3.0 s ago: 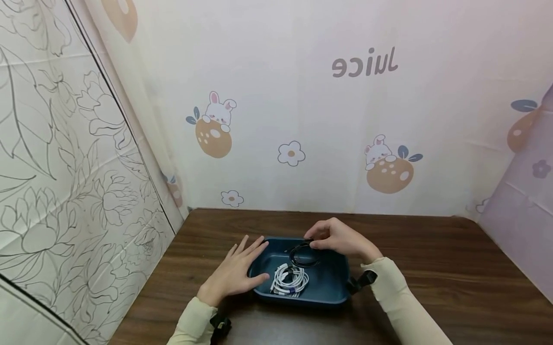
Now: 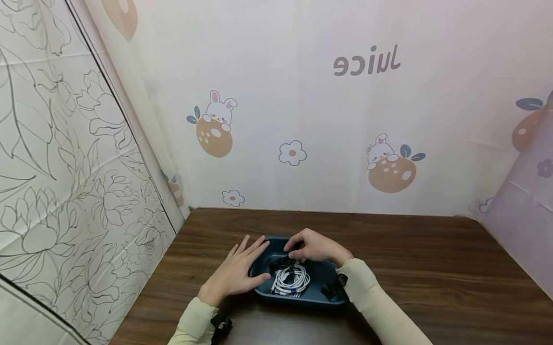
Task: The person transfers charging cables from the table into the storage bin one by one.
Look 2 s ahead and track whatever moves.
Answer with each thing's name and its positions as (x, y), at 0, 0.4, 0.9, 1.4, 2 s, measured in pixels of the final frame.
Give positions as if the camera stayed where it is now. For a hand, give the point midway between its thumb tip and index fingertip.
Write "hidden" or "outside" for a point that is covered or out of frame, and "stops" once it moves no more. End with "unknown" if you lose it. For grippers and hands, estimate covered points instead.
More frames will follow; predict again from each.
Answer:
right hand: (296, 256) (299, 254) (302, 252) (311, 250) (335, 247)

